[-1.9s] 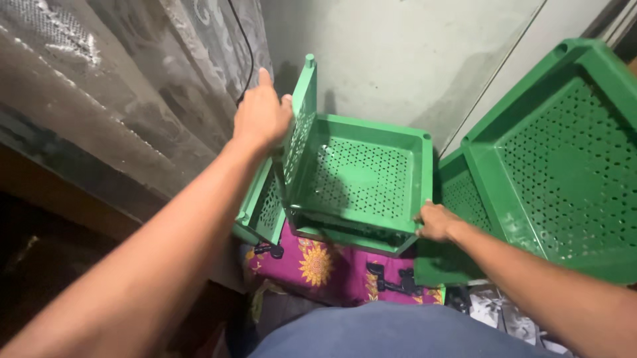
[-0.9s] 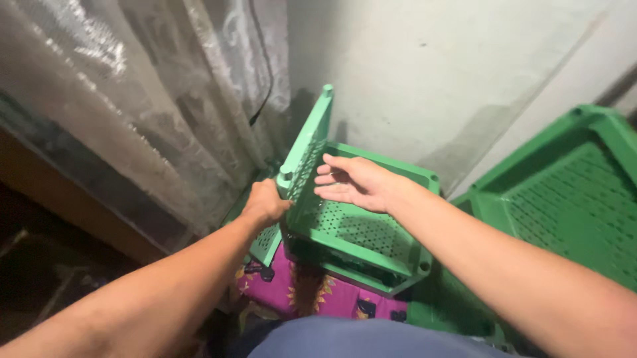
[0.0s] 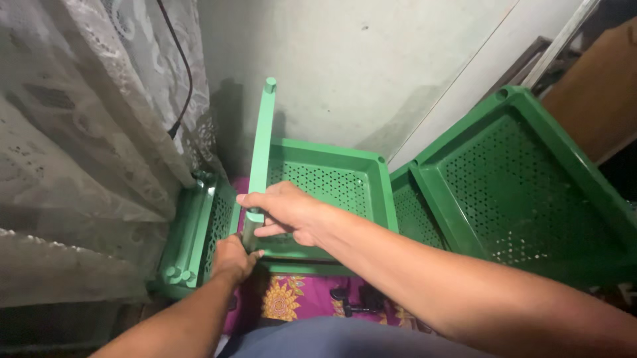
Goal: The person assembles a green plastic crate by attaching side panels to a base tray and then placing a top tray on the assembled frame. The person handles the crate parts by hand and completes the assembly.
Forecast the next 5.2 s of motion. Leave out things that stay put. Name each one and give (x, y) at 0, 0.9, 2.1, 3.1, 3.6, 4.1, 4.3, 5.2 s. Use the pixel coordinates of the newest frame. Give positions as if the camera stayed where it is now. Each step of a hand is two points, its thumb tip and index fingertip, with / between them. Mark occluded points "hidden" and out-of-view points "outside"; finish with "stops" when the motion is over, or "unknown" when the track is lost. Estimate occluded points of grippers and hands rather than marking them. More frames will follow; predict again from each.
green perforated crate base tray: (323, 199) (334, 205) (321, 226) (321, 226) (321, 226) (319, 244) (323, 236) (333, 228)
light green lattice side panel: (261, 169) (261, 163) (279, 187) (390, 298) (363, 273) (283, 220) (274, 207) (257, 190)
left hand: (263, 256)/(247, 242) (268, 246)/(243, 218) (210, 119)/(214, 122) (299, 312)/(296, 287) (234, 275)/(256, 272) (221, 296)/(217, 271) (225, 281)/(226, 256) (257, 284)/(246, 254)
right hand: (241, 199)/(257, 213) (235, 181)/(241, 193) (406, 188)/(383, 198) (446, 299)/(424, 282) (400, 344)/(384, 316) (309, 229)/(300, 227) (292, 211)/(285, 215) (238, 186)/(241, 191)

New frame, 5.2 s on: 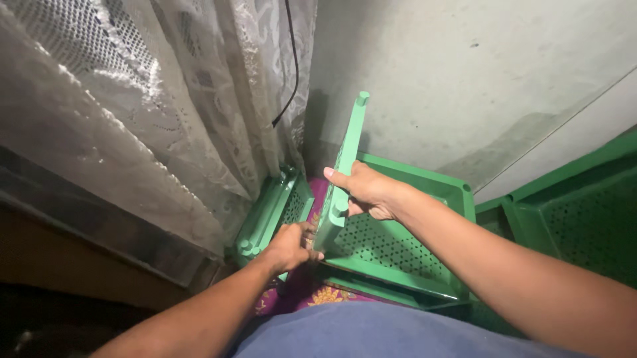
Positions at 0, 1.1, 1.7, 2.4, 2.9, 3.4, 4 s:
green perforated crate base tray: (396, 234) (400, 243) (399, 240) (404, 254) (393, 246) (365, 242) (358, 236)
light green lattice side panel: (340, 179) (338, 171) (332, 190) (331, 191) (333, 172) (329, 189) (346, 181)
left hand: (320, 260)/(315, 232) (327, 258)/(315, 188) (324, 257)/(313, 214) (322, 261)/(310, 236) (340, 107)/(313, 110) (355, 138)/(343, 115) (384, 137)/(359, 100)
right hand: (326, 171)/(326, 177) (324, 176)/(322, 185) (296, 113)/(310, 95) (300, 83)/(314, 80) (441, 227)/(458, 221) (453, 276)/(471, 269) (444, 281)/(471, 276)

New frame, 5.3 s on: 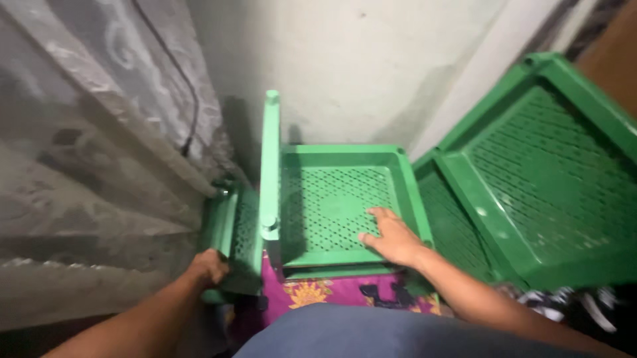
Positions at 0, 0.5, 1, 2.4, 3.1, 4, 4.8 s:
green perforated crate base tray: (340, 207) (339, 196) (348, 191) (339, 217) (322, 204) stops
light green lattice side panel: (227, 234) (224, 222) (235, 220) (239, 338) (399, 273) (390, 246) (445, 276)
left hand: (228, 268)/(222, 266) (229, 255)/(229, 251) (233, 264)/(235, 241) outside/(48, 258) (373, 275)/(367, 265) (346, 263)/(312, 230) outside/(463, 339)
right hand: (362, 236)/(372, 209) (402, 254)/(413, 237) (386, 257)/(396, 241) outside/(353, 304) (473, 306)/(434, 303) (456, 307)/(455, 286) (466, 262)/(437, 263)

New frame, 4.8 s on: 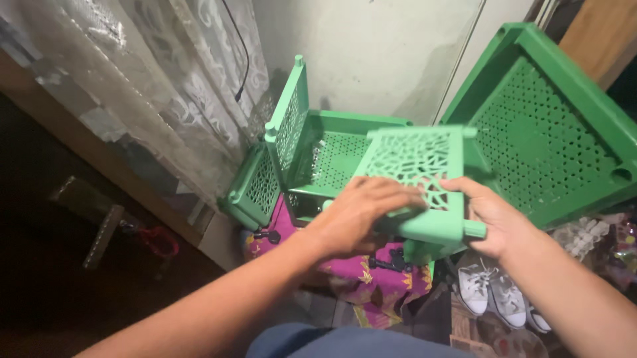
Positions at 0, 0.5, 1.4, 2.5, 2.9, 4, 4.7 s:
light green lattice side panel: (290, 124) (290, 124) (287, 110) (288, 106) (287, 103) (284, 102) (280, 100)
light green lattice side panel: (416, 181) (447, 135) (429, 133) (429, 128) (431, 127) (421, 133) (419, 126)
left hand: (376, 243)/(414, 210) (340, 146)/(339, 134) (294, 127)/(287, 88) (291, 126)/(285, 88) stops
right hand: (438, 178)/(418, 184) (454, 152)/(456, 144) (436, 130)/(453, 94) (432, 127)/(449, 92) (434, 126)/(452, 91) (428, 134)/(442, 96) (425, 124)/(426, 113)

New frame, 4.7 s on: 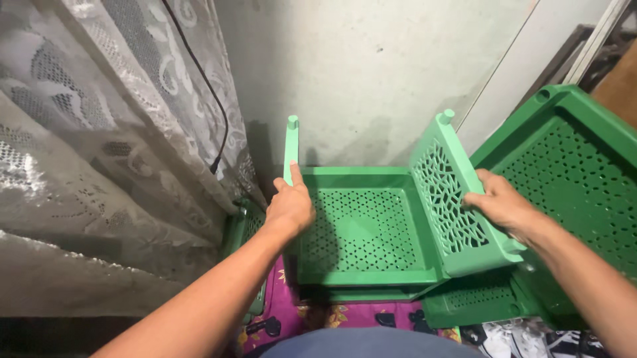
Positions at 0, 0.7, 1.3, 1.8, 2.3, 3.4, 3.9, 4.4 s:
light green lattice side panel: (455, 199) (441, 153) (423, 216) (469, 189) (435, 177) (467, 202) (458, 203) (459, 204)
left hand: (305, 209)/(289, 159) (411, 223)/(407, 195) (377, 227)/(397, 203) (324, 183)/(310, 153) (377, 153)/(385, 151) (320, 214)/(303, 175) (319, 217)/(304, 191) (315, 216)/(304, 195)
right hand: (465, 199)/(460, 182) (464, 163)/(458, 167) (453, 242)/(441, 205) (481, 175)/(490, 174) (480, 175)/(479, 161) (484, 184)/(468, 142) (471, 183)/(453, 143) (472, 185)/(453, 143)

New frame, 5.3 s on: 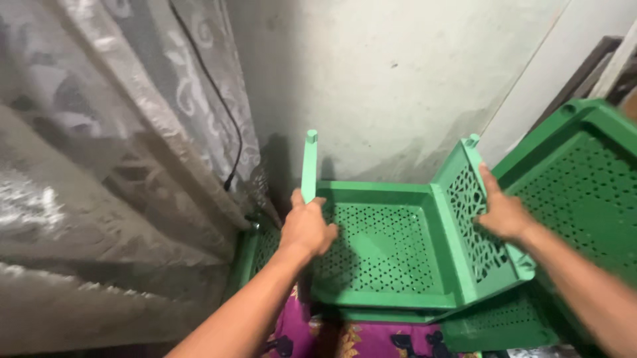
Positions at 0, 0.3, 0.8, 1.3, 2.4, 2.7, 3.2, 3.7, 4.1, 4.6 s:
light green lattice side panel: (308, 199) (313, 203) (326, 216) (328, 223) (330, 222) (327, 220) (327, 219) (307, 225) (298, 218) (295, 209)
light green lattice side panel: (476, 224) (483, 219) (510, 247) (510, 260) (510, 260) (510, 260) (510, 246) (483, 251) (466, 233) (464, 225)
left hand: (332, 228)/(319, 198) (327, 228)/(317, 200) (326, 236)/(319, 206) (323, 240)/(319, 212) (327, 241)/(321, 212) (327, 240)/(320, 211) (326, 239)/(319, 209) (310, 227)/(303, 226) (321, 215)/(306, 216) (307, 186)/(290, 174)
right hand: (475, 212)/(481, 162) (476, 176)/(501, 141) (485, 194)/(496, 172) (495, 128)/(499, 120) (458, 154)/(458, 146) (455, 150)/(473, 124) (480, 226)/(480, 208) (477, 221)/(479, 206) (464, 215)/(465, 207) (460, 209)/(462, 207)

